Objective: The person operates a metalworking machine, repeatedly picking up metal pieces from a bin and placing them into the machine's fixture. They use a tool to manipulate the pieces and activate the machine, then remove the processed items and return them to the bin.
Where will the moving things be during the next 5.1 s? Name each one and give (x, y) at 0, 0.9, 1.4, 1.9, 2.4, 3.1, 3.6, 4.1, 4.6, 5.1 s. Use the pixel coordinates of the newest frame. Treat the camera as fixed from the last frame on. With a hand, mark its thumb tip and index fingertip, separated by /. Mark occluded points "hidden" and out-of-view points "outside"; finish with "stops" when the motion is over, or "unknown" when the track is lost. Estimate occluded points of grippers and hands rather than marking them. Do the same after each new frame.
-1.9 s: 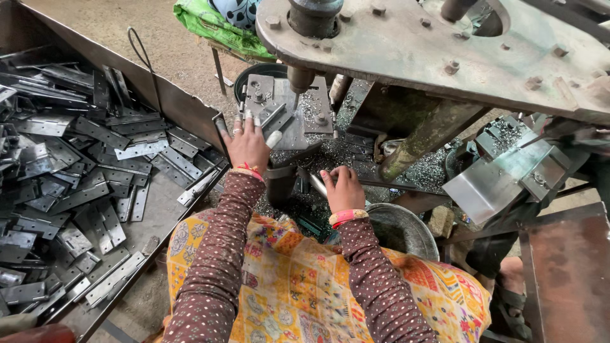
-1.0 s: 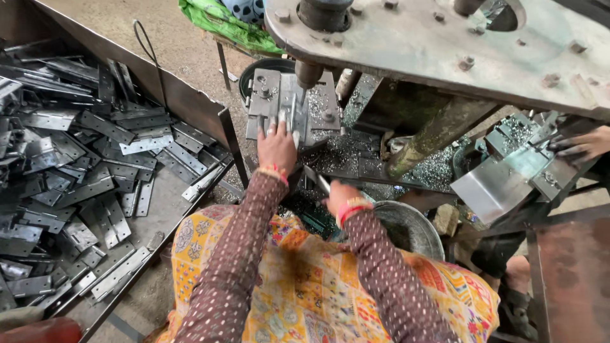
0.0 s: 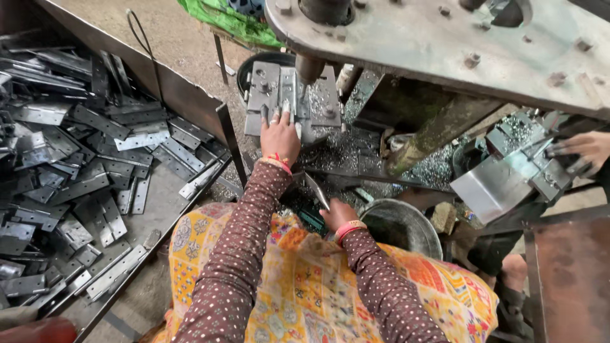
metal machine lever handle: (317, 192) (320, 182) (329, 187) (329, 183) (329, 185) (325, 178) (324, 192) (327, 189) (324, 190) (323, 181)
steel hinge: (294, 96) (293, 81) (293, 84) (293, 84) (293, 84) (293, 84) (297, 71) (301, 65) hidden hidden
steel hinge: hidden hidden hidden (57, 188) (137, 181) (297, 126) (300, 110) (304, 103) (299, 99) (295, 92)
left hand: (292, 130)/(291, 134) (289, 114)/(286, 114) (247, 135)/(246, 128) (81, 195)/(72, 186) (132, 192)/(118, 175) (300, 153)/(292, 142) (298, 142)/(293, 135) (301, 125)/(296, 125) (299, 126)/(292, 125) (298, 121)/(292, 119)
right hand: (320, 210)/(332, 208) (327, 202)/(339, 197) (326, 203)/(342, 197) (331, 202)/(347, 199) (330, 202)/(346, 199) (327, 198)/(339, 193) (327, 210)/(338, 207) (330, 213)/(343, 210) (328, 208)/(339, 206) (327, 201)/(338, 197)

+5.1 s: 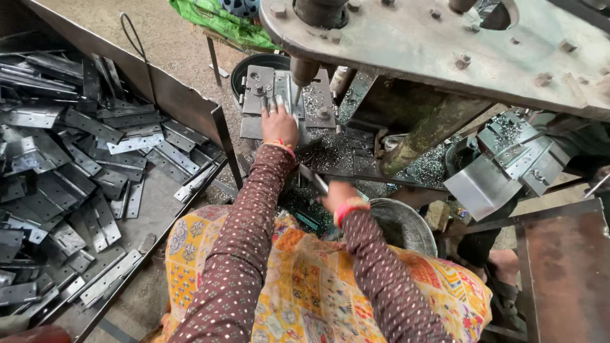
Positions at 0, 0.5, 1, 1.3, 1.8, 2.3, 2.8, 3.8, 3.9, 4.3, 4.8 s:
metal machine lever handle: (316, 181) (318, 177) (319, 178) (324, 177) (322, 175) (324, 176) (318, 184) (319, 195) (318, 194) (316, 188) (323, 183)
steel hinge: (288, 93) (288, 89) (288, 89) (298, 136) (282, 101) (291, 117) (292, 111) (291, 104) (291, 103) (289, 93) (293, 89)
left hand: (291, 121)/(285, 120) (287, 116)/(283, 117) (287, 120)/(283, 124) (297, 160)/(293, 143) (289, 124)/(285, 115) (296, 147)/(291, 140) (300, 139)/(292, 137) (292, 133)/(288, 131) (289, 139)/(285, 136) (294, 123)/(289, 125) (292, 117)/(289, 121)
right hand: (320, 200)/(332, 197) (320, 196)/(333, 191) (319, 188)/(338, 191) (333, 160)/(347, 159) (336, 158)/(347, 161) (331, 161)/(345, 165) (321, 202)/(333, 197) (322, 211)/(334, 209) (322, 210)/(334, 210) (319, 208)/(331, 205) (326, 201)/(337, 199)

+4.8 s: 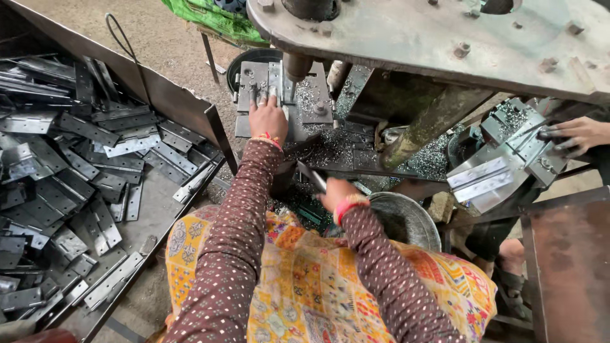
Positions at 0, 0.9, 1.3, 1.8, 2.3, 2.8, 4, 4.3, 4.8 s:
metal machine lever handle: (315, 178) (319, 179) (320, 180) (313, 178) (314, 178) (316, 189) (314, 190) (313, 178) (313, 187)
steel hinge: (281, 84) (282, 83) (282, 83) (282, 83) (281, 68) (282, 70) hidden hidden hidden
steel hinge: (98, 227) (63, 243) (153, 155) (284, 129) (283, 112) (286, 111) (282, 92) (282, 92) (278, 85)
left hand: (281, 113)/(278, 117) (96, 242)/(84, 234) (154, 164)/(139, 150) (294, 156)/(284, 146) (284, 136)/(282, 135) (287, 130)/(283, 129) (285, 118)/(283, 119) (281, 123)/(280, 127) (277, 109)/(275, 112)

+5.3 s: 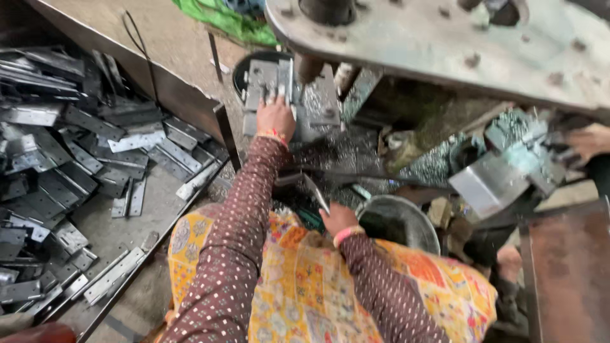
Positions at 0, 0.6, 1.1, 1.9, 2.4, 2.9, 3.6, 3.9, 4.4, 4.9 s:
metal machine lever handle: (317, 193) (323, 176) (321, 174) (317, 190) (314, 199) (315, 189) (321, 191) (325, 181) stops
steel hinge: (290, 83) (297, 138) (282, 120) (292, 110) (290, 110) (289, 87) (289, 80) (277, 84) stops
steel hinge: hidden hidden hidden hidden hidden hidden hidden (44, 208) (63, 185) (80, 189)
left hand: (286, 112)/(283, 114) (289, 157)/(288, 144) (290, 129)/(282, 115) (288, 137)/(285, 131) (290, 129)/(284, 123) (291, 116)/(288, 115) (291, 113)/(290, 110) (210, 148)/(211, 144) (92, 187)/(82, 179) (87, 193)/(77, 183)
right hand: (320, 216)/(332, 217) (333, 161)/(345, 160) (334, 161)/(344, 164) (321, 208)/(331, 205) (320, 214)/(333, 213) (319, 207)/(330, 204) (323, 207)/(336, 210) (326, 197)/(342, 194) stops

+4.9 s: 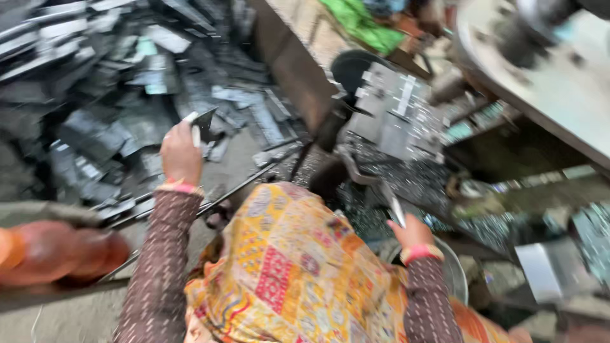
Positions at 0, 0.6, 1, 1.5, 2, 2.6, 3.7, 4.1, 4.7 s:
metal machine lever handle: (394, 205) (391, 203) (381, 214) (388, 205) (393, 192) (392, 198) (410, 201) (411, 205) (384, 207)
steel hinge: (405, 95) (413, 102) (419, 93) (414, 83) hidden hidden hidden hidden hidden
steel hinge: (201, 125) (411, 143) (418, 134) (413, 122) (418, 112) (420, 102) (419, 139) (403, 142) (417, 129)
left hand: (196, 129)/(192, 116) (396, 166)/(397, 152) (394, 155)/(386, 148) (392, 143)/(387, 138) (398, 137)/(389, 138) (395, 125)/(391, 124) (420, 142)/(419, 135) (391, 163)/(388, 142) (395, 151)/(390, 140)
right hand: (390, 222)/(403, 224) (389, 225)/(401, 223) (380, 233)/(391, 237) (383, 226)/(396, 229) (390, 214)/(402, 216) (389, 219)/(401, 220) (427, 196)/(442, 200) (422, 195)/(436, 200) (381, 228)/(390, 228)

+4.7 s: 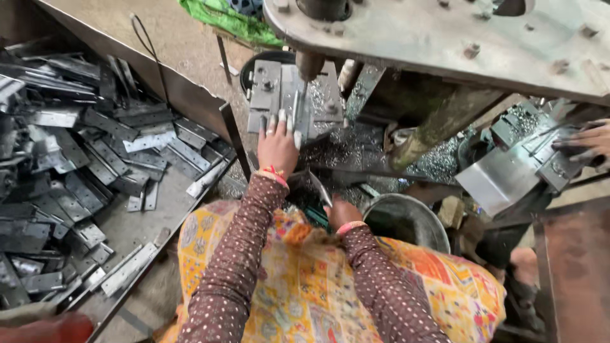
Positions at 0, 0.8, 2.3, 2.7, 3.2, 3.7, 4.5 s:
steel hinge: (295, 111) (291, 109) (289, 87) stops
steel hinge: hidden hidden hidden (48, 219) (67, 203) (64, 219) (63, 211)
left hand: (294, 137)/(287, 129) (290, 140)/(286, 138) (287, 129)/(282, 127) (126, 181)/(121, 176) (101, 212)/(88, 206) (98, 237)/(87, 226) (87, 226)/(74, 220)
right hand: (325, 210)/(335, 206) (326, 200)/(336, 194) (323, 215)/(337, 216) (327, 200)/(341, 195) (331, 203)/(347, 204) (325, 205)/(341, 201) (323, 205)/(337, 203)

